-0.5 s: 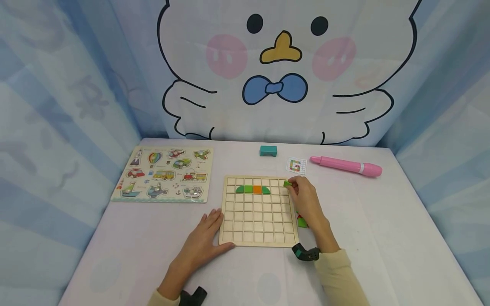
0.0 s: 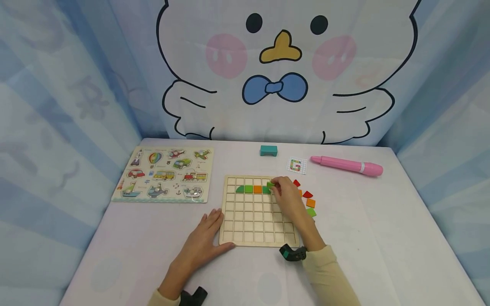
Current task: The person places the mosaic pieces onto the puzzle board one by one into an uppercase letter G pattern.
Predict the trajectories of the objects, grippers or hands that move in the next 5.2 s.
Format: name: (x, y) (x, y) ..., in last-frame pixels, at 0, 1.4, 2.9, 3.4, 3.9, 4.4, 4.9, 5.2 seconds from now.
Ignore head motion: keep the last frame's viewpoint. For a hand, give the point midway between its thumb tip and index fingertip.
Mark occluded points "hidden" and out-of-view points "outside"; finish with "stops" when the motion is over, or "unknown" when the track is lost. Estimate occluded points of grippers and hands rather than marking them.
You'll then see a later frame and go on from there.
light green square tile: (270, 185) (242, 195) stops
right hand: (272, 185) (245, 194) (242, 196) (246, 193) (252, 192) (262, 190) (276, 186) (286, 184)

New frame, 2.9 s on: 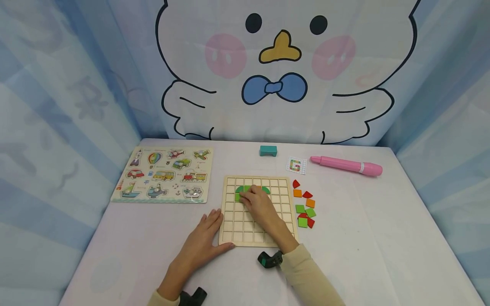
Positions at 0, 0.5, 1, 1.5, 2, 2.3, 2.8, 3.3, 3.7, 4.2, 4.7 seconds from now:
orange square tile: (298, 193) (298, 193) (298, 193) (298, 193) (298, 193) (298, 193) (298, 193) (297, 193) (298, 193) (297, 189) (282, 189)
right hand: (241, 196) (245, 193) (252, 193) (261, 190) (276, 186) (286, 184) (297, 187) (298, 192) (299, 192) (297, 188) (283, 189)

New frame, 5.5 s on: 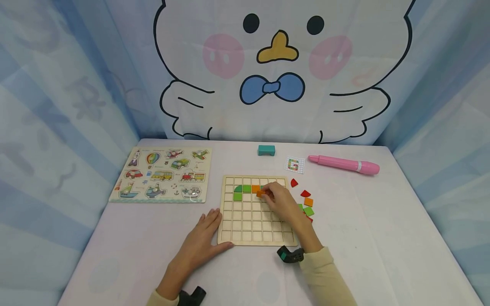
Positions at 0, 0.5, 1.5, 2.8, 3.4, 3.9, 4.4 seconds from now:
orange square tile: (261, 194) (251, 198) (237, 205) stops
right hand: (263, 192) (253, 197) (241, 203) (240, 205) (244, 200) (256, 197) (271, 195)

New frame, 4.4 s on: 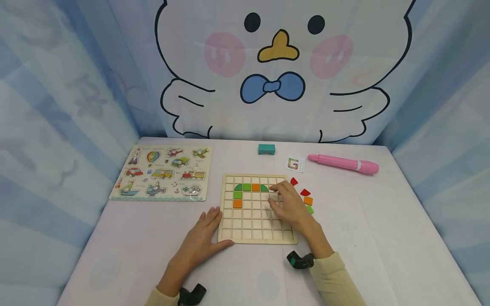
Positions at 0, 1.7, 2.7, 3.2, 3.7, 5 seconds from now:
light green square tile: hidden (298, 205) (295, 201) (282, 200) (270, 204) (241, 211)
right hand: (271, 194) (297, 205) (296, 199) (284, 200) (271, 203) (243, 209)

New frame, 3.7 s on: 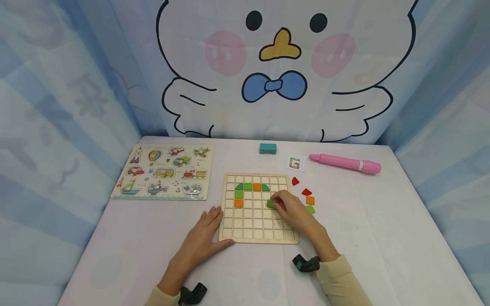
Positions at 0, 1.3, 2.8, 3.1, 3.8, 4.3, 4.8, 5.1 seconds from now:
light green square tile: (271, 204) (242, 210) (238, 212) stops
right hand: (273, 202) (245, 208) (244, 208) (248, 203) (263, 193) (275, 186) (288, 181) (294, 181)

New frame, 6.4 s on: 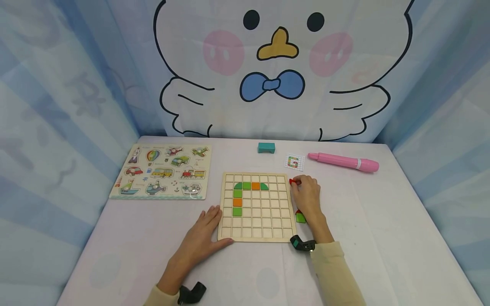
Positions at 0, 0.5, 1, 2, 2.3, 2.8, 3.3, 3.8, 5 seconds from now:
red quarter-circle tile: (292, 181) (288, 179) (277, 183) (253, 200) (246, 206) (238, 217) (237, 221) stops
right hand: (293, 181) (290, 179) (279, 183) (255, 199) (248, 205) (240, 215) (239, 218) (238, 220) (249, 207)

